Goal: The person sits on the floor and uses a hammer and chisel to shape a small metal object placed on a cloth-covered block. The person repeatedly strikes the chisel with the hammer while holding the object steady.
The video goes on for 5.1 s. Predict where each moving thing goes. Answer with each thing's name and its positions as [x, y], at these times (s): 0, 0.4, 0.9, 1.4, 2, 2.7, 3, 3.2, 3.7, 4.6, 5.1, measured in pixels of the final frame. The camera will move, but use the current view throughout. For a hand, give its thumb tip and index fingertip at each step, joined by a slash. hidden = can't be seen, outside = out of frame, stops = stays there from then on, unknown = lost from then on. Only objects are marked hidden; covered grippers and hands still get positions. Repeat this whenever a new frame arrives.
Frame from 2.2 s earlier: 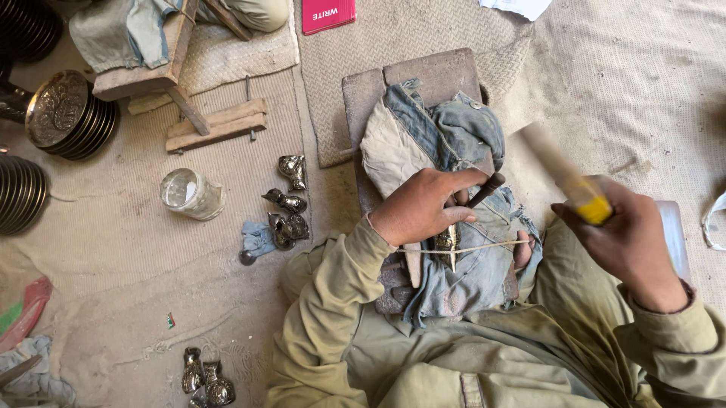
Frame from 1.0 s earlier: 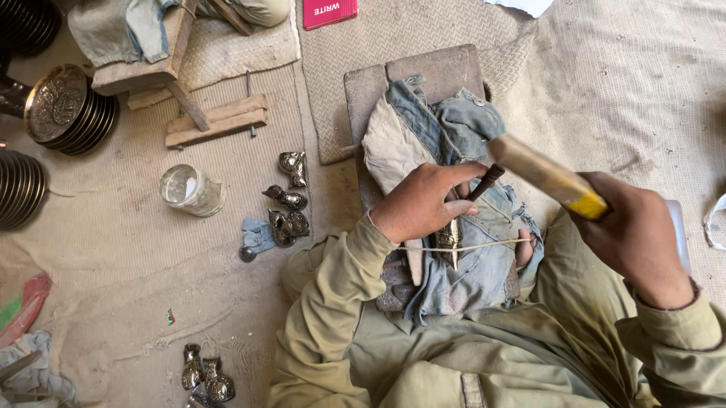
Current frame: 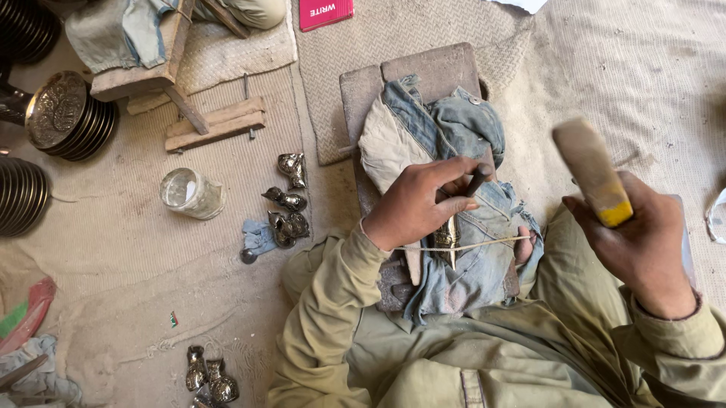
wooden mallet stick with yellow handle: [596, 176] [590, 161] [591, 190] [579, 222] [619, 225] [563, 223] [603, 225] [603, 228] [563, 225] [564, 235] [602, 239]
dark metal chisel: [474, 184] [482, 185] [461, 178] [487, 218] [488, 217] [488, 215] [491, 218] [490, 217] [489, 220] [481, 223] [482, 225]
left hand: [476, 208]/[482, 165] [477, 211]/[488, 165] [470, 206]/[474, 164] [475, 235]/[498, 201] [472, 239]/[496, 204] [473, 237]/[498, 200] [471, 238]/[500, 203] [472, 237]/[502, 202] [473, 239]/[502, 205] [464, 235]/[490, 211] [465, 233]/[490, 210]
right hand: [565, 203]/[584, 190] [556, 209]/[571, 187] [563, 223]/[578, 208] [552, 241]/[564, 234] [569, 239]/[585, 224] [571, 236]/[587, 220] [570, 239]/[585, 231] [571, 240]/[587, 231] [577, 246]/[587, 230] [578, 239]/[585, 220] [577, 234]/[594, 219]

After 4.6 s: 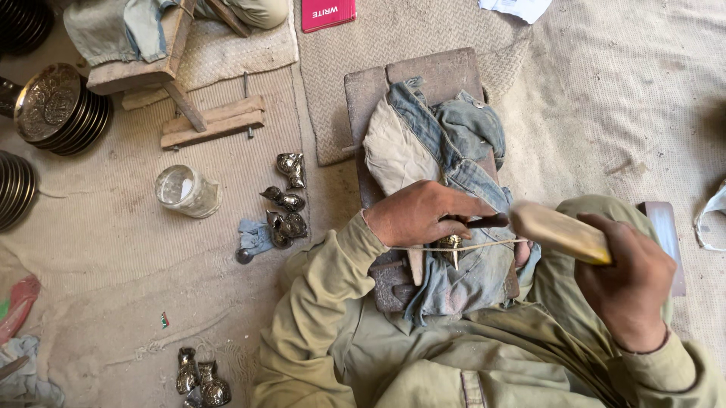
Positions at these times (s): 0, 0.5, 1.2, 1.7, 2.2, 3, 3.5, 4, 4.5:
wooden mallet stick with yellow handle: [565, 235] [601, 239] [629, 200] [579, 196] [573, 202] [575, 202] [611, 188] [577, 191] [581, 175]
dark metal chisel: [485, 222] [486, 223] [488, 196] [488, 195] [489, 197] [488, 200] [484, 200] [468, 185] [482, 184]
left hand: [468, 233]/[495, 210] [470, 232]/[495, 209] [477, 221]/[491, 187] [475, 221]/[492, 184] [477, 222]/[493, 183] [474, 223]/[491, 186] [470, 226]/[486, 188] [473, 212]/[485, 173] [478, 212]/[483, 171]
right hand: [578, 239]/[586, 220] [577, 234]/[593, 220] [567, 225]/[583, 203] [568, 219]/[583, 204] [565, 222]/[578, 207] [564, 221]/[576, 209] [573, 214]/[585, 193] [568, 223]/[581, 209] [563, 209]/[583, 188]

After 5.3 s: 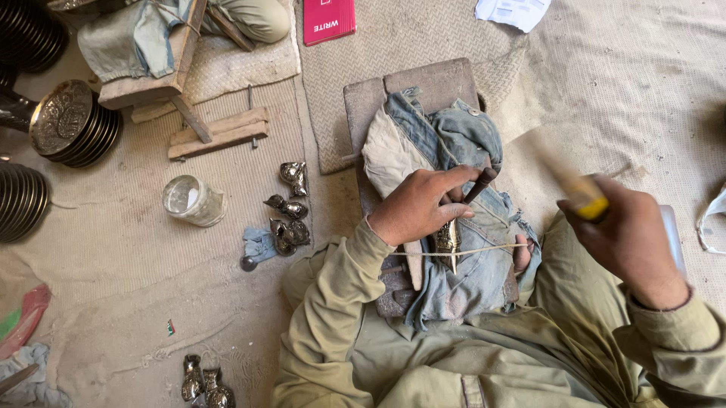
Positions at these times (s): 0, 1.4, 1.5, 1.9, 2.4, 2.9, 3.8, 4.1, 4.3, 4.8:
wooden mallet stick with yellow handle: [569, 181] [563, 184] [600, 172] [561, 211] [545, 225] [531, 214] [530, 195] [539, 185] [527, 196] [534, 193]
dark metal chisel: [478, 187] [478, 191] [478, 194] [434, 186] [378, 197] [437, 204] [448, 202] stops
left hand: [473, 215]/[477, 175] [471, 220]/[478, 179] [472, 223]/[479, 182] [453, 198]/[449, 173] [401, 203]/[390, 184] [454, 212]/[439, 195] [460, 215]/[449, 187] [461, 215]/[451, 186] [461, 216]/[450, 187] [458, 218]/[446, 183]
right hand: [561, 208]/[569, 183] [567, 205]/[575, 188] [561, 204]/[572, 194] [550, 231]/[554, 211] [520, 261]/[530, 241] [556, 252]/[556, 205] [596, 217]/[566, 178] [597, 217]/[583, 171] [596, 223]/[576, 177] [599, 214]/[575, 173]

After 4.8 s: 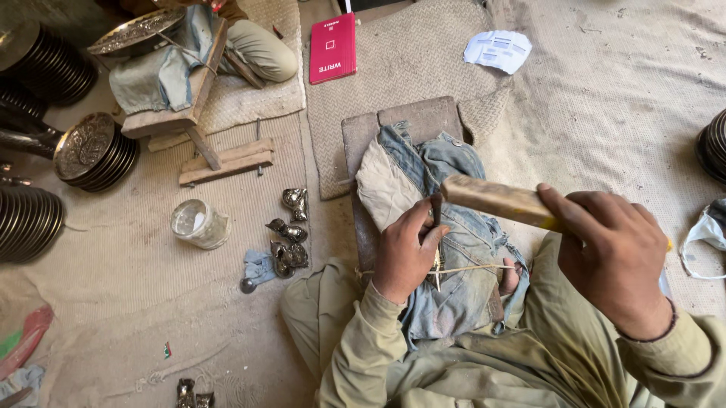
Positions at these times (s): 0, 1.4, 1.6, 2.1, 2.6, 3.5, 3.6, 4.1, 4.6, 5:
wooden mallet stick with yellow handle: [510, 204] [512, 208] [512, 215] [509, 221] [509, 227] [522, 238] [508, 233] [464, 234] [514, 240] [517, 218]
dark metal chisel: [436, 213] [440, 224] [442, 225] [440, 228] [442, 239] [445, 240] [444, 244] [406, 251] [416, 237] [448, 214]
shiny engraved metal bird figurine: [436, 261] [436, 261] [436, 261] [436, 261] [436, 261] [436, 261] [436, 261] [422, 243] [430, 249] [430, 249]
left hand: [447, 229]/[436, 198] [450, 236]/[442, 211] [450, 238]/[441, 214] [450, 240]/[437, 218] [452, 243]/[446, 224] [453, 247]/[448, 228] [453, 249]/[450, 231] [418, 266]/[412, 246] [425, 246]/[418, 226] [455, 232]/[446, 201]
right hand: [567, 223]/[542, 185] [563, 239]/[548, 197] [556, 237]/[543, 194] [568, 243]/[543, 203] [562, 243]/[544, 207] [562, 254]/[543, 214] [565, 254]/[548, 216] [458, 273]/[451, 238] [479, 270]/[486, 242] [520, 255]/[533, 235]

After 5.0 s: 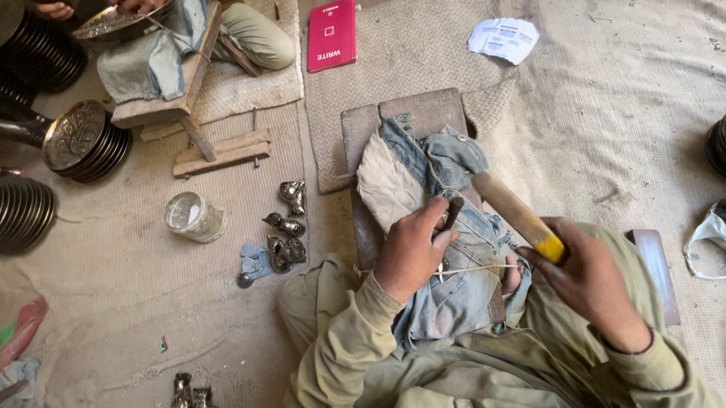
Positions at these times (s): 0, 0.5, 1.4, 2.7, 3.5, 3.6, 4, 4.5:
wooden mallet stick with yellow handle: [522, 218] [518, 211] [523, 220] [547, 246] [529, 264] [516, 255] [540, 256] [529, 249]
dark metal chisel: [450, 214] [458, 215] [458, 227] [456, 243] [449, 245] [444, 244] [455, 213] [391, 235]
shiny engraved metal bird figurine: [440, 261] [440, 261] [440, 261] [440, 261] [440, 261] [440, 261] [431, 260] [418, 245]
left hand: [458, 233]/[449, 201] [460, 236]/[455, 206] [458, 243]/[459, 214] [451, 256]/[465, 226] [449, 258]/[459, 236] [448, 256]/[455, 237] [439, 223]/[453, 203] [400, 228]/[404, 222]
right hand: [524, 256]/[538, 235] [553, 237]/[547, 210] [545, 242]/[547, 218] [555, 258]/[553, 231] [559, 274]/[549, 244] [558, 278]/[553, 250] [530, 281]/[539, 274] [514, 278]/[524, 273]

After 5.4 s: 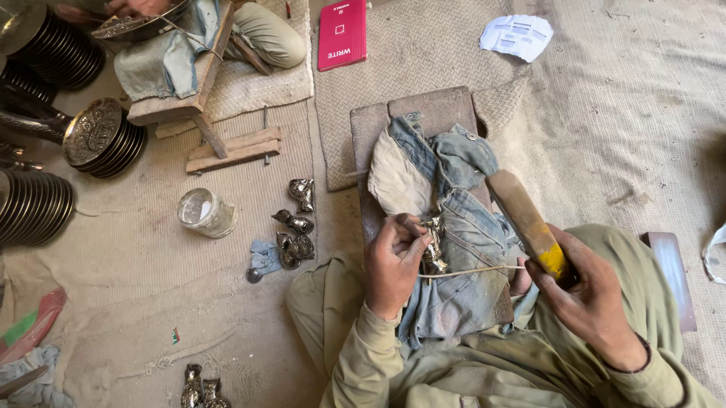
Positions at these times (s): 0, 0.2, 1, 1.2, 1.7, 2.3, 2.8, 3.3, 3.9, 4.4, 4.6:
wooden mallet stick with yellow handle: [530, 224] [520, 226] [493, 229] [496, 227] [500, 221] [492, 226] [497, 211] [494, 213] [481, 214] [493, 202] [480, 207]
left hand: [428, 234]/[417, 222] [431, 235]/[420, 222] [428, 230]/[423, 217] [426, 229]/[419, 210] [424, 226]/[414, 206] [427, 228]/[422, 211] [432, 227]/[424, 208] [429, 227]/[421, 212] [428, 227]/[417, 223] [422, 231]/[414, 215] [424, 226]/[413, 225]
right hand: [531, 269]/[533, 227] [538, 264]/[537, 209] [530, 254]/[515, 211] [527, 262]/[516, 213] [529, 255]/[526, 203] [528, 255]/[517, 205] [547, 239]/[535, 193] [548, 237]/[521, 195] [547, 236]/[507, 193] [544, 228]/[520, 178] [543, 229]/[513, 185]

